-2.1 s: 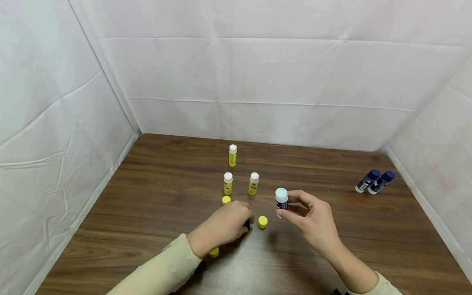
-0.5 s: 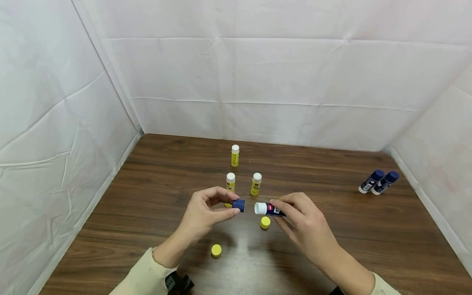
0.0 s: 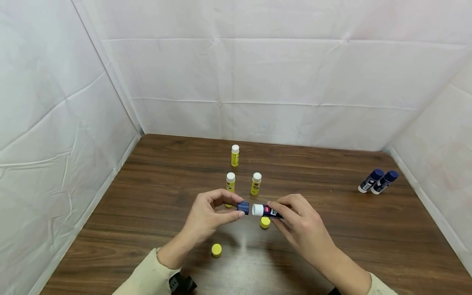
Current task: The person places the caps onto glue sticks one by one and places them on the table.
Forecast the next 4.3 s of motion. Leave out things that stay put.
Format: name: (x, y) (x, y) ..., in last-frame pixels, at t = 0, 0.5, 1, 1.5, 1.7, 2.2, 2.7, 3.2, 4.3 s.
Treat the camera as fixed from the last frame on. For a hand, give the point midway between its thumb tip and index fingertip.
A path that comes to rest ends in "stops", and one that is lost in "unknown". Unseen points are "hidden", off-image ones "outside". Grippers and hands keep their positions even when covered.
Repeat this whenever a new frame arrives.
dark blue glue stick: (268, 211) (269, 212) (270, 214) (269, 213) (269, 212) (265, 210) (264, 212) (270, 211) (285, 210)
dark blue cap: (243, 208) (248, 210) (252, 212) (252, 211) (252, 210) (252, 209) (251, 211) (255, 209) (272, 201)
left hand: (244, 205) (249, 207) (254, 209) (254, 208) (254, 208) (252, 207) (252, 209) (256, 207) (261, 202)

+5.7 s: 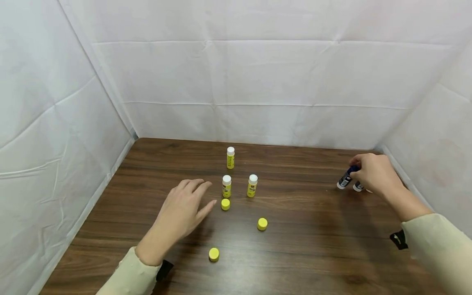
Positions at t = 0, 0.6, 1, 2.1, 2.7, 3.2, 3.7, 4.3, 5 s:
yellow glue stick: (226, 187) (226, 187) (226, 187) (226, 187) (228, 186) (228, 186) (229, 186) (223, 184) (215, 199)
left hand: (216, 191) (217, 193) (217, 194) (224, 184) (229, 185) (232, 185) (232, 184) (226, 183) (221, 196)
right hand: (347, 168) (352, 167) (355, 167) (327, 176) (297, 193) (288, 198) (288, 199) (283, 200) (271, 202)

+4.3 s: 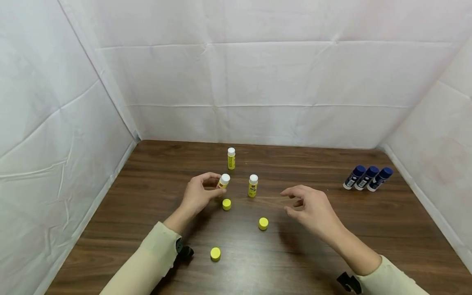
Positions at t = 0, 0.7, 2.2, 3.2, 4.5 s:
yellow glue stick: (223, 184) (215, 198) (219, 206) (227, 204) (237, 206)
yellow cap: (263, 224) (263, 224) (260, 219) (267, 207) (258, 209)
left hand: (227, 183) (221, 196) (228, 204) (229, 202) (238, 203)
right hand: (283, 200) (271, 201) (258, 219) (269, 207) (263, 208)

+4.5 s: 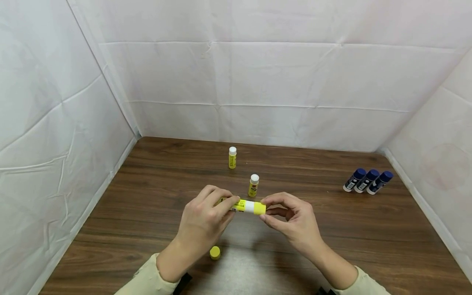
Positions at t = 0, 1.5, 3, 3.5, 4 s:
yellow glue stick: (239, 205) (244, 207) (247, 208) (247, 210) (245, 213)
left hand: (240, 203) (245, 204) (248, 206) (249, 208) (249, 212)

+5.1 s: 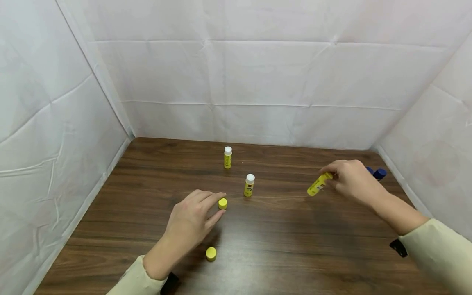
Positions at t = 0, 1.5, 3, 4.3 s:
yellow glue stick: (316, 187) (333, 180) stops
yellow cap: (327, 176) (339, 171) stops
left hand: (228, 202) (224, 208) (225, 176) (229, 156)
right hand: (322, 176) (337, 169) (296, 194) (255, 232)

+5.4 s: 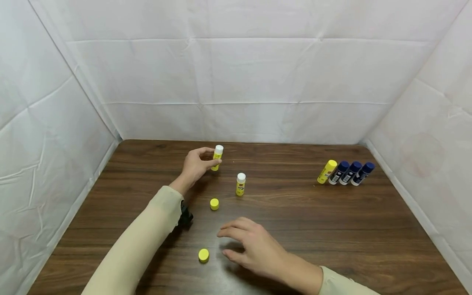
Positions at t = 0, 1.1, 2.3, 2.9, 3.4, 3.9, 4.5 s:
yellow glue stick: (217, 158) (208, 186) (208, 195) (206, 198) (207, 201) (209, 204) (214, 207)
yellow cap: (204, 256) (203, 255) (212, 247) (242, 216) (256, 207) (261, 205) (254, 206)
left hand: (221, 155) (213, 186) (216, 194) (215, 198) (212, 200) (211, 203) (215, 204)
right hand: (222, 240) (205, 244) (212, 246) (241, 216) (258, 205) (264, 203) (258, 204)

